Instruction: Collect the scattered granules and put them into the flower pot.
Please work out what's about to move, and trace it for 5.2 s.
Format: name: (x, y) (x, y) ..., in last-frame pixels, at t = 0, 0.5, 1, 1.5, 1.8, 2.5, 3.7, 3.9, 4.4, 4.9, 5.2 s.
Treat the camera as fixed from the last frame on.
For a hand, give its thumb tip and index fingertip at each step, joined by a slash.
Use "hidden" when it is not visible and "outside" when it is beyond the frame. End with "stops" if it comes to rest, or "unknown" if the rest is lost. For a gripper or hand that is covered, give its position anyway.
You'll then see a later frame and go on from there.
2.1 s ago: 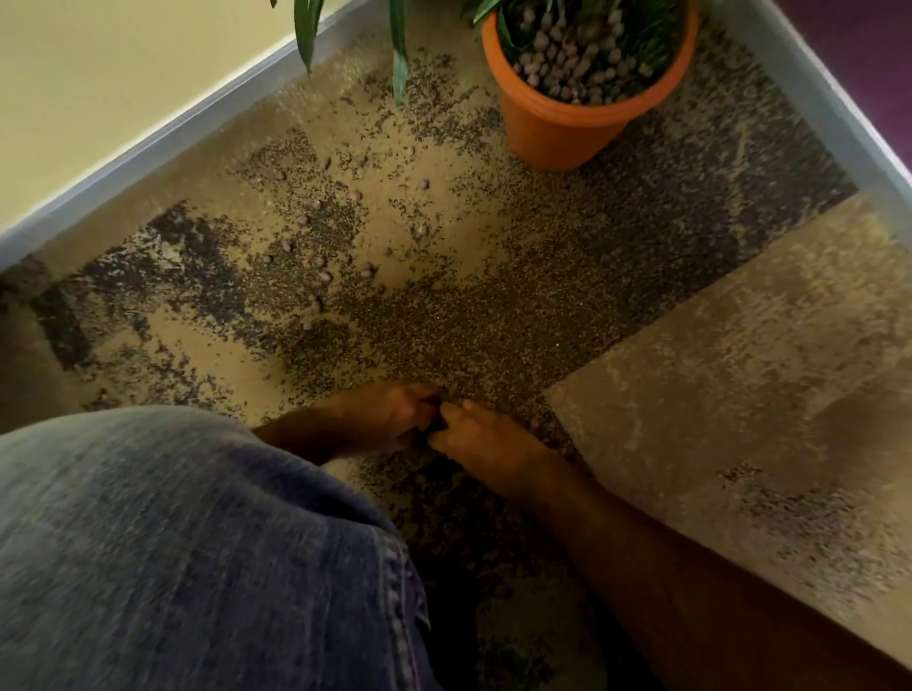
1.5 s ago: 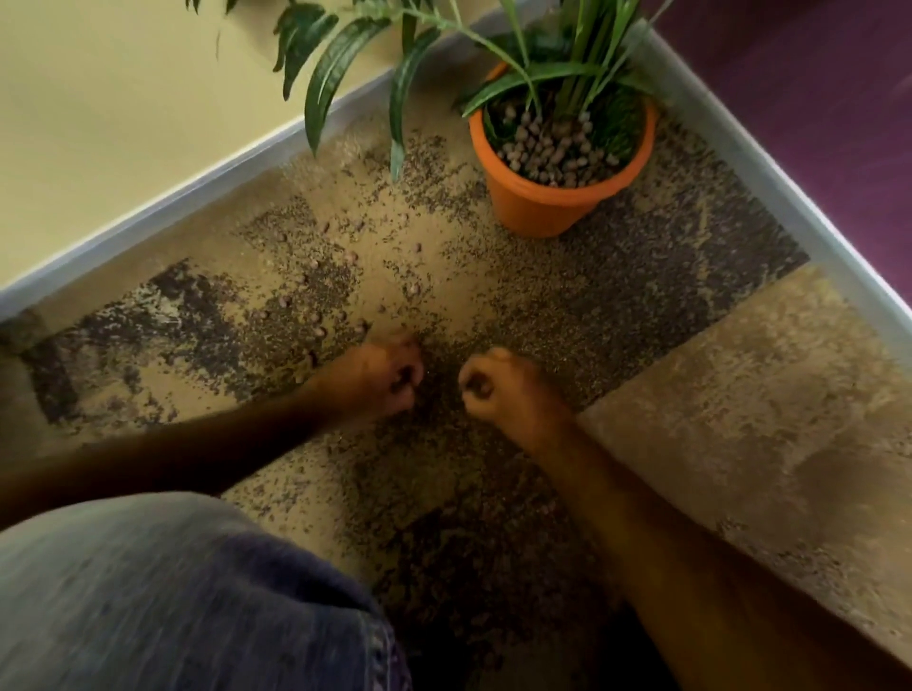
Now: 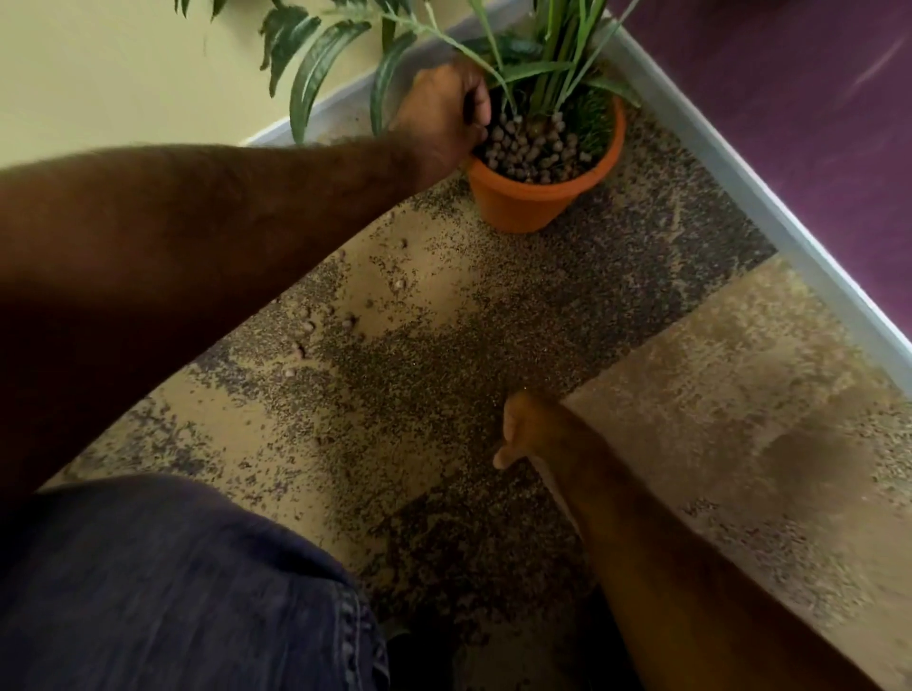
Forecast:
bunch of brown clay granules: (302, 333) (302, 333) (302, 333) (302, 333) (302, 333) (309, 329) (423, 174) (468, 108) (481, 102) hidden hidden
bunch of brown clay granules: (398, 284) (398, 284) (398, 284) (398, 284) (398, 284) (347, 319) (435, 256) (524, 167) (563, 145) hidden hidden
left hand: (463, 136)/(481, 128) (454, 126)/(473, 118) (404, 170)/(419, 149) (298, 320)/(289, 295) (313, 354)/(289, 324) (309, 341)/(301, 336) (432, 189)/(440, 180) (467, 122)/(479, 115) (474, 121)/(492, 99) (335, 205)/(348, 196) (290, 316)/(290, 287)
right hand: (503, 449)/(516, 443) (498, 385)/(499, 388) (576, 147)/(578, 141) (502, 217)/(506, 232) (411, 300)/(417, 283) (346, 338)/(336, 316) (422, 254)/(416, 243) (504, 168)/(500, 150) (548, 162)/(540, 141) (529, 173)/(535, 158) (394, 287)/(389, 270)

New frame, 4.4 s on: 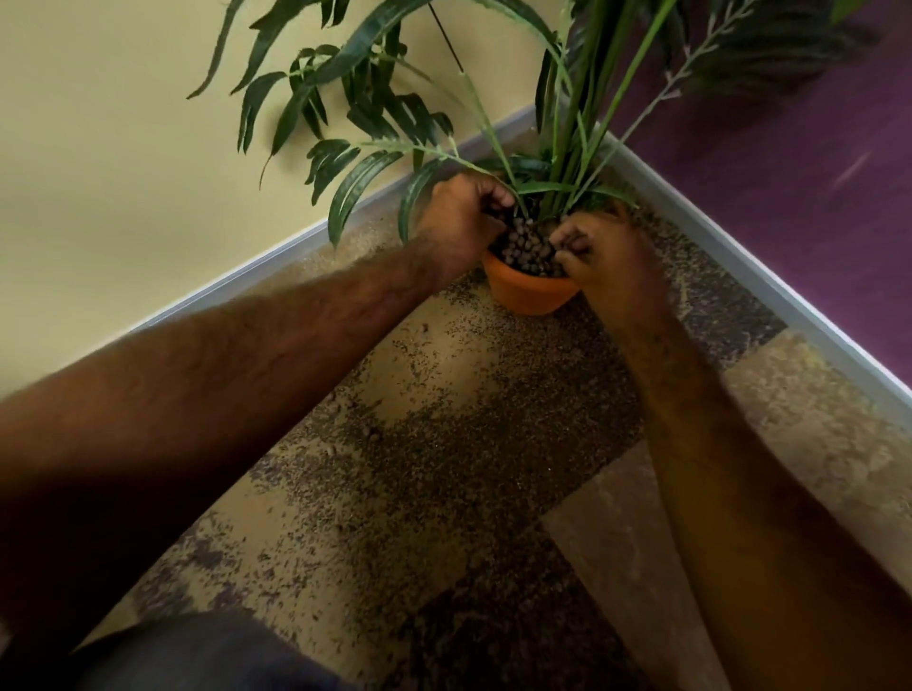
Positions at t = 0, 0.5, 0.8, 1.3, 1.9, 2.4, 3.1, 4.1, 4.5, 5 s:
bunch of brown clay granules: hidden hidden (314, 364) (329, 390) (305, 389) (280, 386) (293, 382) (511, 214) hidden hidden
bunch of brown clay granules: hidden hidden hidden hidden (316, 432) (358, 436) (542, 296) (600, 204) hidden hidden
left hand: (491, 227)/(507, 209) (366, 301)/(378, 293) (316, 401)/(317, 373) (332, 405)/(338, 397) (309, 404)/(311, 396) (289, 399)/(287, 379) (303, 393)/(309, 383) (504, 235)/(520, 217) (429, 253)/(440, 243) (375, 332)/(350, 287)
right hand: (560, 259)/(552, 242) (544, 271)/(550, 259) (419, 373)/(413, 358) (356, 433)/(345, 390) (331, 459)/(316, 449) (382, 451)/(360, 453) (519, 296)/(515, 287) (583, 217)/(591, 209) (573, 252)/(583, 256) (439, 396)/(485, 331)

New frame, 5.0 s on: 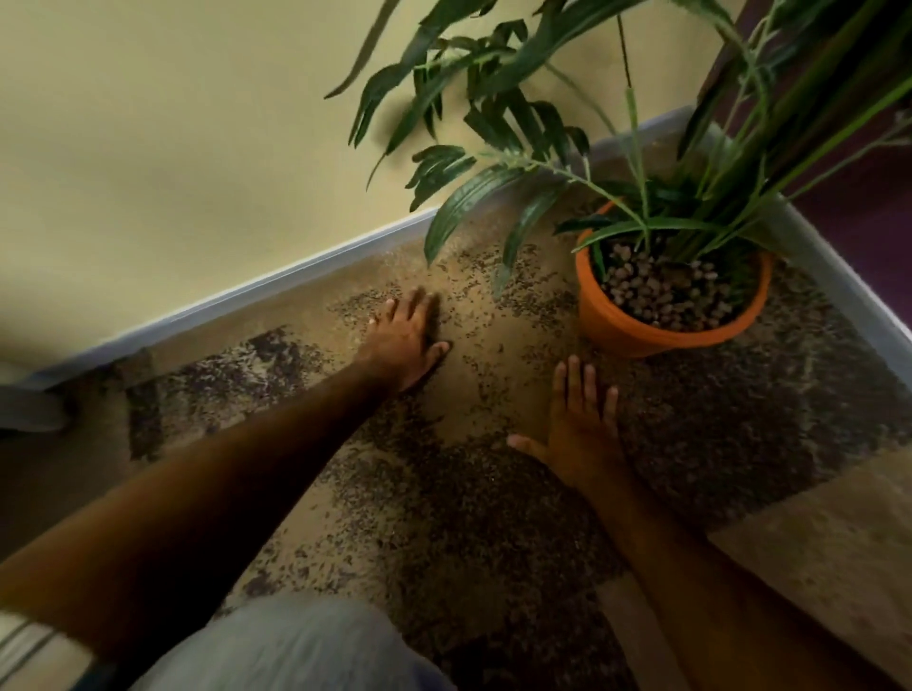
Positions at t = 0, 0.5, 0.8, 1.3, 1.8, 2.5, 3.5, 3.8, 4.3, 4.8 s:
bunch of brown clay granules: hidden (431, 328) (402, 344) (372, 346) (633, 266) hidden hidden hidden hidden hidden
bunch of brown clay granules: hidden hidden hidden hidden hidden hidden (476, 330) (420, 298) hidden hidden
left hand: (447, 345)/(430, 292) (446, 337)/(443, 321) (414, 352)/(414, 354) (393, 353)/(400, 351) (651, 284)/(662, 274) (638, 266)/(670, 266) (476, 334)/(473, 342) (429, 297)/(429, 298) (504, 292)/(499, 317) (504, 290)/(494, 318)
right hand: (505, 427)/(566, 364) (510, 446)/(564, 364) (510, 447)/(563, 363) (520, 448)/(562, 361) (530, 476)/(563, 374) stops

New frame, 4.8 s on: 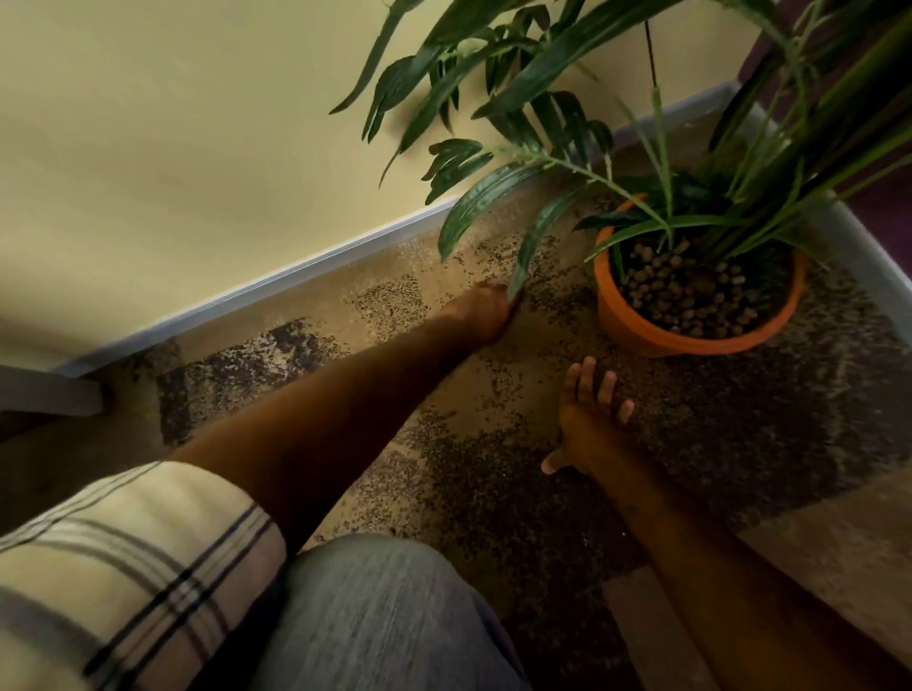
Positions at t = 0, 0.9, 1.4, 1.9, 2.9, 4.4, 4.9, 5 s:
bunch of brown clay granules: hidden hidden (587, 282) (673, 245) hidden hidden hidden hidden
bunch of brown clay granules: hidden hidden hidden hidden hidden (372, 453) (389, 529) (389, 530)
left hand: (520, 288)/(510, 315) (412, 306)/(397, 316) (596, 293)/(599, 294) (669, 247)/(670, 243) (377, 403)/(380, 367) (386, 460)/(391, 451) (391, 545)/(393, 529) (395, 540)/(396, 526)
right hand: (542, 478)/(583, 371) (542, 470)/(581, 370) (538, 475)/(577, 371) (529, 471)/(577, 369) (547, 476)/(583, 371) (453, 463)/(451, 452) (421, 512)/(417, 496) (426, 507)/(420, 496)

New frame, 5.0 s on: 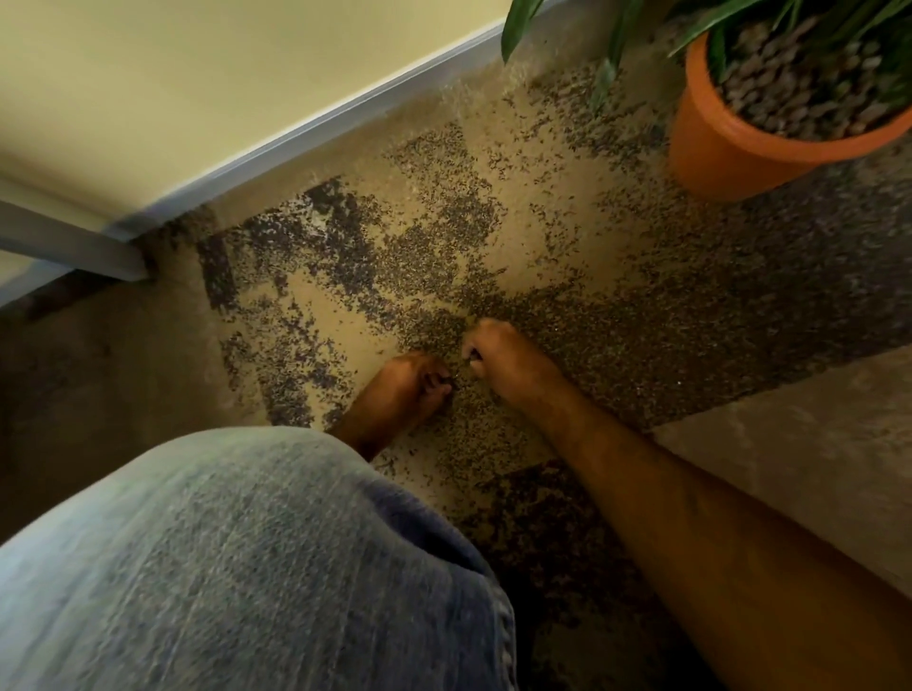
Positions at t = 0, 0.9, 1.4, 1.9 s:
bunch of brown clay granules: (439, 382) (783, 50) (744, 47) hidden
bunch of brown clay granules: (473, 355) (875, 96) outside hidden
left hand: (446, 391)/(446, 379) (777, 82)/(805, 63) (735, 74)/(773, 47) (729, 90)/(734, 61)
right hand: (477, 358)/(470, 350) (861, 107)/(843, 88) (910, 93)/(907, 50) outside

